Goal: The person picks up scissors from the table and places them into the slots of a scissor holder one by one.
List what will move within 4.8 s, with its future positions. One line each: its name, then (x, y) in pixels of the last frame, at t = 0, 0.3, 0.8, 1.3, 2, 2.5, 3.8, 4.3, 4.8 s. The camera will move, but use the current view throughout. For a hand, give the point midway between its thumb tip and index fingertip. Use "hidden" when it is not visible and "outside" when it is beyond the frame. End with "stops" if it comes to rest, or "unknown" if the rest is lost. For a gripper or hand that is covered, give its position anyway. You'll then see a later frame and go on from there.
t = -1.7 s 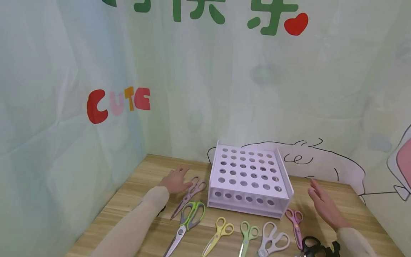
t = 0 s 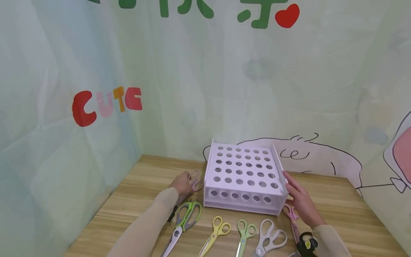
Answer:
dusty pink scissors: (189, 189) (187, 184) (185, 168) (193, 155) (211, 138) (215, 140) (220, 150) stops
left hand: (185, 185) (184, 178) (183, 156) (188, 140) (202, 124) (207, 127) (213, 141) stops

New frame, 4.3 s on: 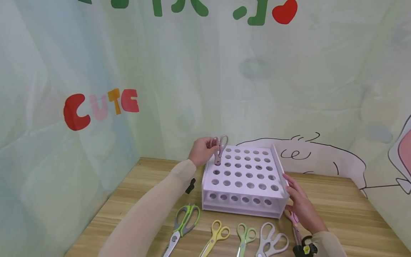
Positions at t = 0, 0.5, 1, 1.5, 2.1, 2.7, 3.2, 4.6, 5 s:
green and grey kitchen scissors: (179, 231) (179, 231) (179, 231) (179, 231) (179, 231) (179, 230) (179, 229) (181, 227) (179, 223)
left hand: (211, 146) (210, 145) (198, 140) (188, 157) (186, 195) (181, 211) (180, 219) (181, 214) (178, 206)

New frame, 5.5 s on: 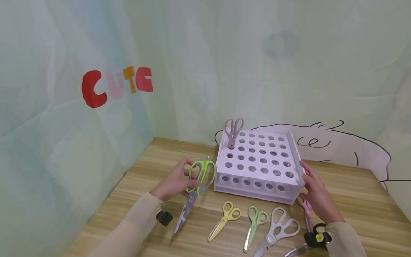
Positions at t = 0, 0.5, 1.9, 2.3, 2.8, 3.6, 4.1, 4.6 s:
green and grey kitchen scissors: (194, 191) (200, 178) (216, 141) (221, 134) (224, 131) (226, 134) (230, 137) (231, 140)
left hand: (190, 174) (194, 162) (203, 130) (207, 122) (212, 118) (215, 122) (220, 126) (221, 130)

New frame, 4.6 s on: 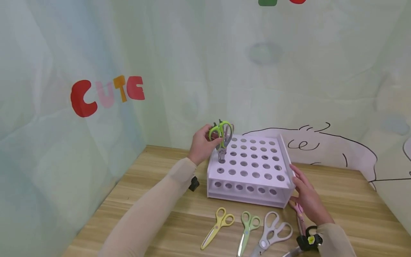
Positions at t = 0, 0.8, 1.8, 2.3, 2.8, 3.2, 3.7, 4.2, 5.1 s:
left hand: (213, 135) (215, 144) (216, 147) (215, 147) (208, 143) (203, 150) (208, 182) (212, 202) (216, 215)

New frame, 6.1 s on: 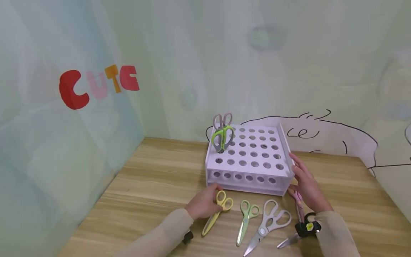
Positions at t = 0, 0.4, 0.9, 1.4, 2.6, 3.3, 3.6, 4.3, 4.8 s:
yellow scissors: (218, 209) (221, 201) (221, 187) (218, 169) (213, 140) (216, 145) (218, 148) (219, 155) (220, 157)
left hand: (215, 199) (216, 190) (216, 176) (212, 156) (201, 130) (206, 136) (209, 138) (211, 146) (213, 151)

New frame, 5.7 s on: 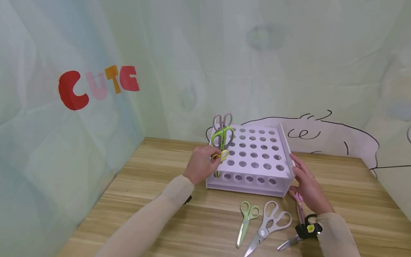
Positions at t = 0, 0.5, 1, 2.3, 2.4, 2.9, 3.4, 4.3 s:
left hand: (213, 156) (212, 154) (213, 152) (236, 180) (238, 183) (243, 199) (241, 213) (242, 204)

